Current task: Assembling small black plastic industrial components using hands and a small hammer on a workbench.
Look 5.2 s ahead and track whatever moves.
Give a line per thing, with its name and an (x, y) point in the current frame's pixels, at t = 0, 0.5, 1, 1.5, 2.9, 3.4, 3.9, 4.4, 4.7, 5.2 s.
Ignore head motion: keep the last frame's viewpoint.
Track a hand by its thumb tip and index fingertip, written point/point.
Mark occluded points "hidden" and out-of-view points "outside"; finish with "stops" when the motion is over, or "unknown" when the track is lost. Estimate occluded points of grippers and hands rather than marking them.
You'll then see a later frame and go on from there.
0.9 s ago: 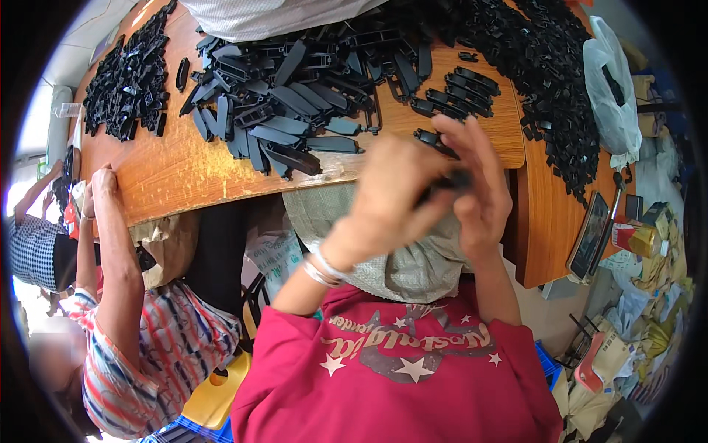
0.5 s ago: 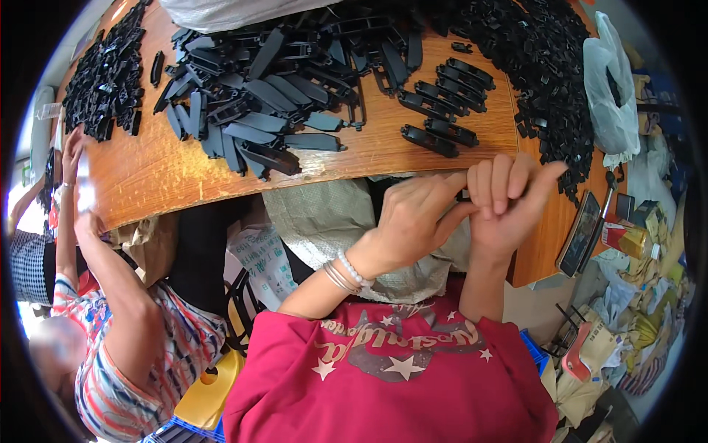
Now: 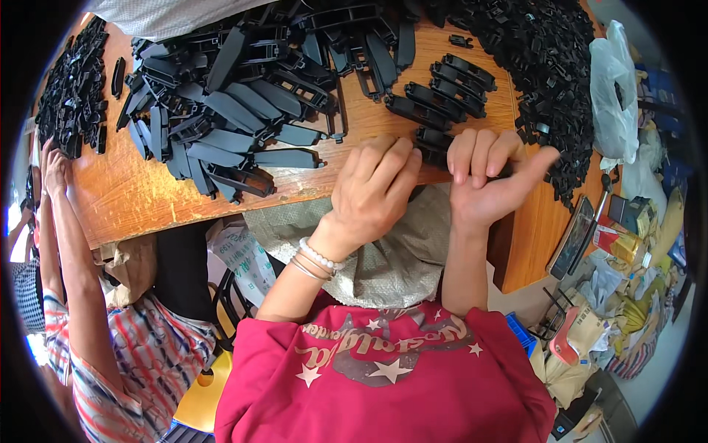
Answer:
black-handled hand tool: (487, 169) (477, 168) (495, 171) (489, 156) (503, 122) (498, 116) (481, 100) (508, 110) (499, 100) (508, 86)
black plastic handle assembly 2: (436, 140) (436, 140) (446, 145) (449, 147) (456, 137) (456, 137) hidden hidden hidden hidden
left hand: (405, 170)/(415, 153) (411, 183)/(415, 161) (412, 187)/(422, 155) (414, 197)/(436, 154) (422, 161)/(413, 130) (437, 176)/(434, 109) (436, 184)/(436, 114) (450, 186)/(453, 122) (450, 188)/(453, 125) (460, 187)/(450, 142)
right hand: (565, 161)/(496, 178) (542, 150)/(490, 184) (576, 176)/(516, 189) (541, 127)/(502, 164) (545, 87)/(502, 121) (570, 106)/(518, 132) (534, 81)/(483, 119) (570, 101)/(523, 128) (561, 87)/(512, 117) (567, 71)/(520, 101)

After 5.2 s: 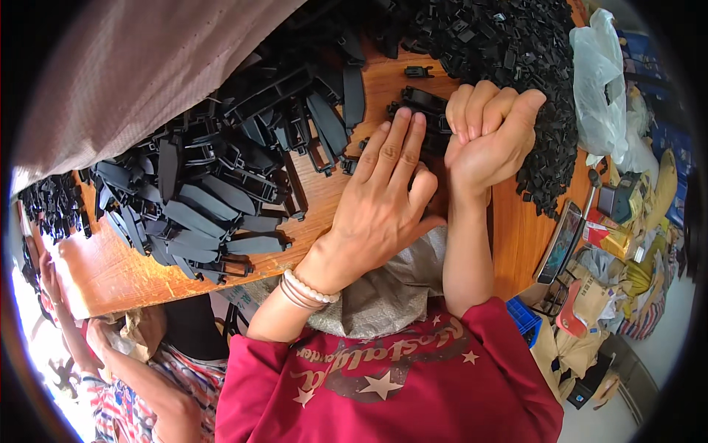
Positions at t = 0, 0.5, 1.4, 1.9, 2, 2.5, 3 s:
black-handled hand tool: (476, 120) (475, 119) (477, 106) (543, 176) (533, 207) (510, 235) (422, 242)
black plastic handle assembly 5: (435, 142) (435, 142) (446, 159) (451, 168) hidden hidden hidden
black plastic handle assembly 6: (429, 121) (429, 121) (445, 136) (453, 145) (438, 152) hidden hidden
black plastic handle assembly 7: (426, 101) (426, 101) (426, 101) (454, 119) (443, 113) hidden hidden
left hand: (433, 222)/(416, 184) (436, 216)/(413, 179) (451, 216)/(430, 142) (452, 214)/(448, 120) (447, 196)/(453, 109) (404, 269)/(408, 248) (406, 243)/(404, 204)
right hand: (546, 94)/(490, 135) (543, 94)/(491, 134) (546, 78)/(496, 110) (608, 188)/(561, 199) (599, 212)/(554, 226) (571, 217)/(523, 233) (471, 224)/(439, 233)

